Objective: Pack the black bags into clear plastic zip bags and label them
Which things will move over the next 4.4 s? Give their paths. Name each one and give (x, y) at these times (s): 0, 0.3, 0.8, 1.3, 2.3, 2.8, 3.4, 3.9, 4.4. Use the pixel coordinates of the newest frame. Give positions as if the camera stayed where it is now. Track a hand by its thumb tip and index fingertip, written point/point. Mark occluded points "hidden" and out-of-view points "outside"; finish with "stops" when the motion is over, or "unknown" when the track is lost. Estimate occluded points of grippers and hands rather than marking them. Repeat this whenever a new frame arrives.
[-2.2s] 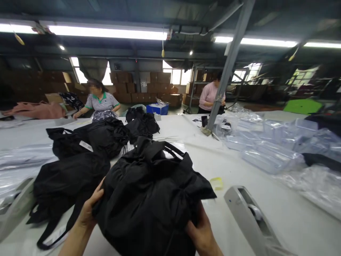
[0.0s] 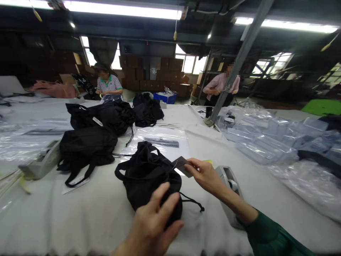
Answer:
black drawstring bag: (151, 181) (147, 186) (117, 221) (130, 200) (135, 218) (141, 210) (149, 210) (147, 207) (147, 210)
left hand: (167, 211)/(168, 187) (182, 204)/(178, 195) (77, 248)/(60, 255) (123, 201)/(109, 177) (107, 230)/(113, 203) (130, 178)/(126, 180) (135, 181)/(132, 178) (147, 179)/(152, 183) (150, 185)/(152, 191)
right hand: (186, 166)/(183, 168) (186, 159)/(181, 161) (148, 168)/(140, 171) (140, 161)/(132, 161) (151, 190)/(143, 191) unknown

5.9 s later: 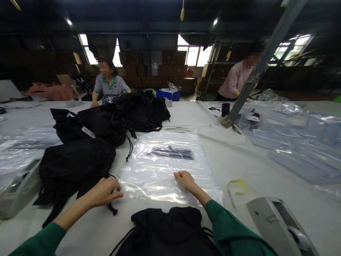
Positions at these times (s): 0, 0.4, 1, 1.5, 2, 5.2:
clear plastic zip bag: (168, 167) (168, 169) (169, 167) (166, 170) (167, 177) hidden
left hand: (126, 188)/(123, 187) (160, 173)/(161, 172) (138, 165)/(135, 166) (129, 161)/(127, 160) (136, 201)/(133, 201) unknown
right hand: (174, 172)/(178, 181) (182, 161)/(182, 174) (207, 174)/(204, 176) (208, 175)/(212, 180) (204, 201)/(206, 207) unknown

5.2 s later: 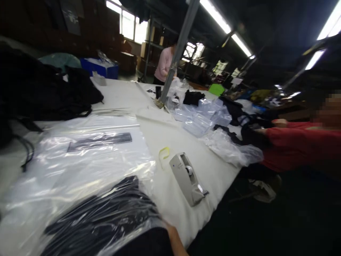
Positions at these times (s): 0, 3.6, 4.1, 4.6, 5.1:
black drawstring bag: hidden hidden (104, 201) (115, 199) (90, 239)
clear plastic zip bag: hidden hidden (110, 228) (113, 213) outside

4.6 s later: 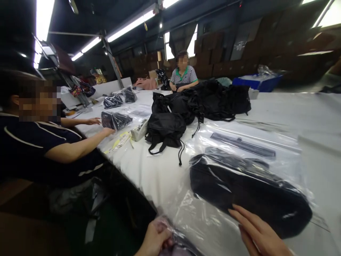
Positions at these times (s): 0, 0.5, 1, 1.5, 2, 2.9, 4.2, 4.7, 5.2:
black drawstring bag: (248, 191) (237, 188) (237, 188) (237, 188) (237, 188) (240, 184) (236, 189) (237, 190) (240, 191)
clear plastic zip bag: (237, 199) (229, 211) (224, 206) (226, 207) (229, 191) (233, 184) (230, 187) (231, 188) (234, 188)
left hand: (174, 226)/(167, 228) (198, 207)/(209, 206) (189, 227)/(205, 224) (190, 233)/(206, 205) (186, 199)/(190, 203) (193, 166)/(190, 169) (230, 183)/(238, 175) (231, 181)/(239, 174) unknown
right hand: (242, 232)/(231, 214) (255, 236)/(239, 220) outside/(242, 239) outside outside/(282, 249) (326, 223)/(319, 232) unknown

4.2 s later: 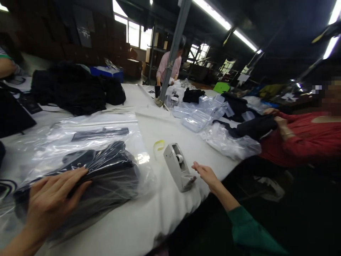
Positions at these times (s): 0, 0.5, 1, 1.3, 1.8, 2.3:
black drawstring bag: (83, 188) (84, 189) (86, 187) (87, 187) (59, 200) (60, 193)
clear plastic zip bag: (85, 186) (86, 186) (88, 184) (89, 183) (71, 191) (72, 187)
right hand: (193, 160)/(191, 166) (186, 171)/(187, 176) (193, 188)/(193, 195) (193, 193)/(194, 199) (108, 180)/(117, 179) (112, 166)/(117, 168)

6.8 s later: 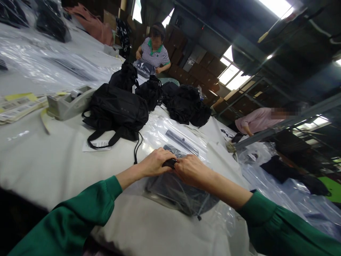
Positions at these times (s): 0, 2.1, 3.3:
black drawstring bag: (181, 185) (196, 188) (217, 214)
clear plastic zip bag: (181, 185) (185, 185) (217, 212)
right hand: (177, 169)/(181, 173) (200, 185)/(203, 172) outside/(274, 246)

